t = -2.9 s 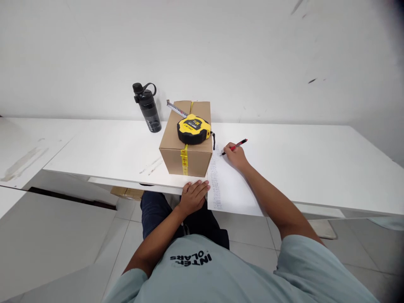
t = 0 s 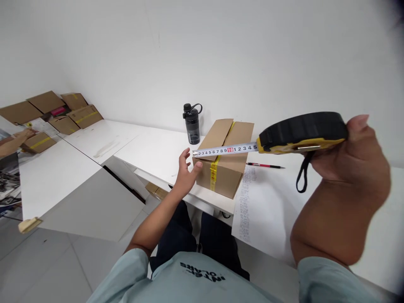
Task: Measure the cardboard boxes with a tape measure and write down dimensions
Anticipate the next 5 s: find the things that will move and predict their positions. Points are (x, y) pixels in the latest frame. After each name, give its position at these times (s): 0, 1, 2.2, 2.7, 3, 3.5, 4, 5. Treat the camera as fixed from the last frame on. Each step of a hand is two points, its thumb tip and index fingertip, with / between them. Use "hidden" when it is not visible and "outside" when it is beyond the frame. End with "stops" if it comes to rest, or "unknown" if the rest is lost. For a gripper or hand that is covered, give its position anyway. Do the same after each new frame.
brown cardboard box with yellow tape: (223, 158) (223, 158) (223, 158) (223, 158) (223, 158) (219, 161) (207, 176) (206, 180)
yellow and black tape measure: (302, 134) hidden (270, 154) (281, 157) (282, 154) (295, 126) (254, 150) (235, 153)
left hand: (200, 161)/(190, 148) (203, 153)/(196, 142) (202, 153)/(202, 143) (201, 152)/(202, 142) (202, 152)/(199, 140) (205, 169)/(205, 157) (199, 183)/(206, 168) (206, 189)/(208, 178)

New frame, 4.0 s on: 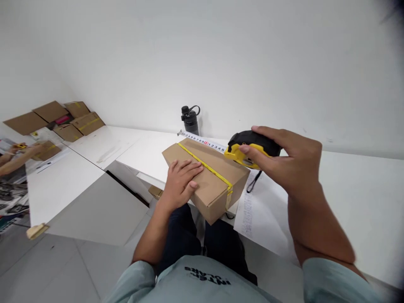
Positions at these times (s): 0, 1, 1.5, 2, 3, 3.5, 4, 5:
brown cardboard box with yellow tape: (207, 178) (205, 181) (205, 178) (179, 160) (201, 165) (204, 166) stops
yellow and black tape measure: (252, 150) (232, 154) (238, 156) (258, 152) (245, 149) (257, 154) (256, 153) (252, 151)
left hand: (197, 185)/(206, 170) (205, 191)/(207, 180) (205, 183)/(205, 174) (182, 155)/(184, 154) (199, 161)/(203, 161) (194, 137)/(194, 137) (189, 131)/(186, 136) (188, 131)/(185, 136)
right hand: (242, 144)/(246, 131) (225, 145)/(224, 139) (231, 147)/(230, 140) (251, 142)/(250, 135) (241, 139)/(240, 135) (252, 142)/(247, 141) (249, 143)/(246, 142) (245, 141)/(244, 139)

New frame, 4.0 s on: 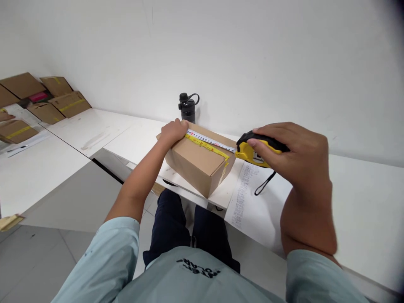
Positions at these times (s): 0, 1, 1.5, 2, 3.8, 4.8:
brown cardboard box with yellow tape: (199, 157) (200, 158) (200, 157) hidden (181, 174) (193, 165)
yellow and black tape measure: (259, 150) (255, 148) (254, 148) (262, 145) (275, 153) (241, 151)
right hand: (253, 139)/(250, 137) (249, 137)/(247, 134) (248, 138)/(246, 134) (260, 131)/(259, 127) (278, 143)/(278, 139) (244, 130)/(237, 132)

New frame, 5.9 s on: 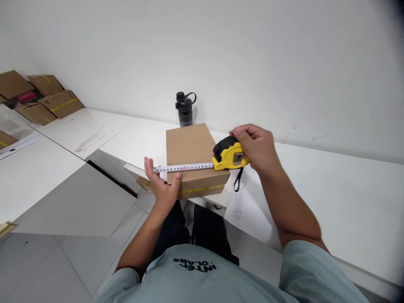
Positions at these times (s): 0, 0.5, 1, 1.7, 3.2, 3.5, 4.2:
yellow and black tape measure: (231, 153) (224, 153) (224, 158) (219, 163) (189, 163) (185, 152) (180, 148)
red and black pen: (257, 158) (257, 158) (257, 158) (257, 158) (257, 158) (257, 158) (298, 152)
left hand: (178, 174)/(147, 160) (196, 179)/(169, 151) (230, 191)/(204, 157) (245, 185)/(197, 152) (202, 173)/(174, 147) (198, 165)/(173, 137) (194, 160)/(160, 130)
right hand: (231, 127)/(233, 134) (229, 124)/(226, 132) (237, 127)/(231, 136) (227, 137)/(217, 141) outside (261, 141)/(264, 137) (283, 153)/(286, 153)

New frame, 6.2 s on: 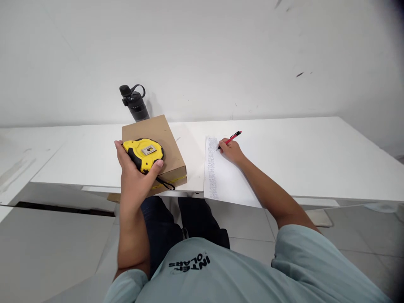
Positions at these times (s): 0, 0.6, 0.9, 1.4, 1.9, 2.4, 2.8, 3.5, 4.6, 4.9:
left hand: (161, 162)/(116, 137) (157, 161)/(116, 137) (156, 161)/(116, 138) (156, 161)/(115, 138) (157, 161)/(117, 137) (158, 161)/(128, 133) (164, 164)/(119, 133) (164, 165)/(126, 135) (145, 155)/(108, 140) (143, 155)/(115, 141)
right hand: (218, 142)/(220, 150) (218, 141)/(221, 149) (219, 141)/(221, 149) (220, 141)/(222, 149) (220, 142)/(222, 149) (221, 142)/(223, 149) (221, 142)/(221, 148) (222, 142)/(224, 148) (225, 141)/(223, 139) (228, 142)/(232, 133)

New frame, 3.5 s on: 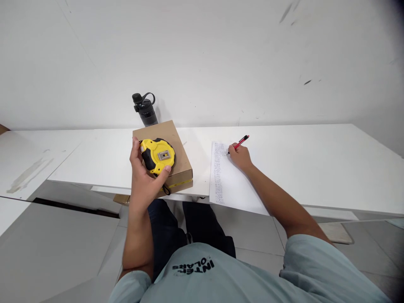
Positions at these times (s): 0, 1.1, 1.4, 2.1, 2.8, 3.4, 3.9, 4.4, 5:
yellow and black tape measure: (158, 157) (154, 156) (155, 158) (157, 161) (209, 157) (204, 169) (217, 130) (218, 137) (235, 132)
red and black pen: (239, 144) (235, 150) (234, 149) (229, 155) stops
left hand: (173, 167)/(138, 138) (154, 157)/(122, 143) (153, 157)/(127, 144) (158, 166)/(136, 146) (207, 155)/(181, 172) (221, 172)/(182, 198) outside (117, 180)/(118, 179) (139, 177)/(137, 164)
right hand: (229, 147)/(231, 153) (232, 146)/(230, 144) (236, 147)/(240, 138) (161, 140)/(153, 138) (228, 159)/(201, 145) (219, 170)/(192, 149) (215, 116)/(216, 123) (206, 117)/(219, 129) (227, 113)/(235, 120)

